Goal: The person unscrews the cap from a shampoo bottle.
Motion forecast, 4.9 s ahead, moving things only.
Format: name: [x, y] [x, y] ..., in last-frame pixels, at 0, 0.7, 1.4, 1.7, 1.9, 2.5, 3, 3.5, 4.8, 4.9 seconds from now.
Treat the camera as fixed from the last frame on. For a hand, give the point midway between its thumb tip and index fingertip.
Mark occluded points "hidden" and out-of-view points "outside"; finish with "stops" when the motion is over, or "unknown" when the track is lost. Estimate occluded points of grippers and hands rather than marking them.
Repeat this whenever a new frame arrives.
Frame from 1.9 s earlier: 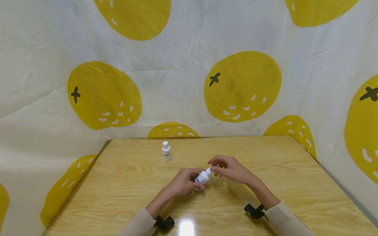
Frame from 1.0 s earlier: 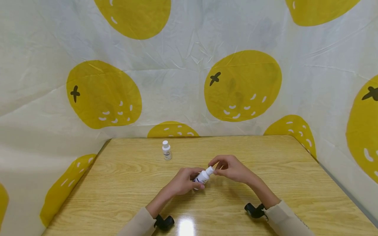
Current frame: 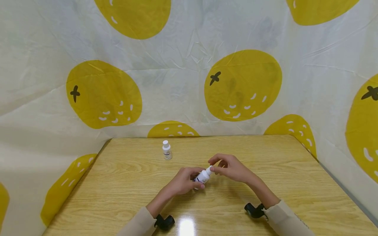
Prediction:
white bottle cap: [209, 170] [210, 169] [210, 169] [210, 169] [210, 169] [210, 170] [210, 169] [210, 169] [214, 164] [216, 163]
right hand: [213, 168] [214, 169] [214, 169] [214, 169] [215, 169] [215, 170] [214, 169] [214, 168] [219, 165] [220, 163]

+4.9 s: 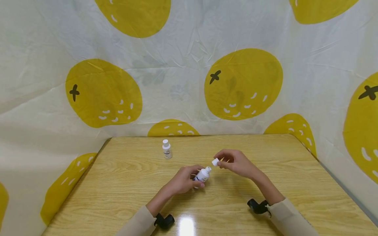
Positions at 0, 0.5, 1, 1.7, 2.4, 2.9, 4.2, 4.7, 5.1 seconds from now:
small white shampoo bottle: [202, 176] [200, 175] [198, 172] [196, 168] [196, 158] [198, 150] [197, 144] stops
left hand: [210, 179] [208, 177] [206, 173] [203, 168] [203, 159] [205, 150] [204, 146] [199, 145] [195, 148]

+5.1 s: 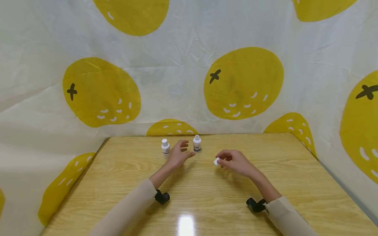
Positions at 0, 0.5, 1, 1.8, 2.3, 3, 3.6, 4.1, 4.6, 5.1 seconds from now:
white bottle cap: [217, 161] [215, 155] [213, 150] stops
small white shampoo bottle: [166, 149] [166, 149] [166, 149] [166, 149] [166, 149] [166, 149] [166, 149] [171, 154] [181, 163] [190, 170]
left hand: [195, 147] [195, 154] [192, 160] [176, 157] [165, 150] [169, 148] [172, 149] [176, 153] [187, 162] [197, 169]
right hand: [220, 161] [218, 154] [216, 150] [216, 148] [214, 148] [218, 146] [219, 154] [220, 163] [218, 165] [212, 166]

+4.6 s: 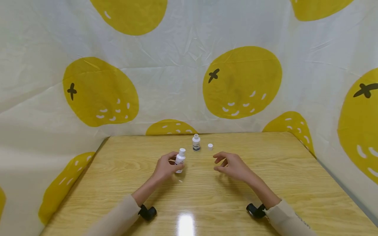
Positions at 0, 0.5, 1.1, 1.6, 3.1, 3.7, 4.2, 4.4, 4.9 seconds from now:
small white shampoo bottle: [180, 162] [189, 169] [197, 170] [199, 173] stops
left hand: [186, 160] [196, 168] [205, 170] [208, 173] [209, 175] stops
right hand: [217, 164] [211, 164] [207, 163] [207, 163] [208, 167] stops

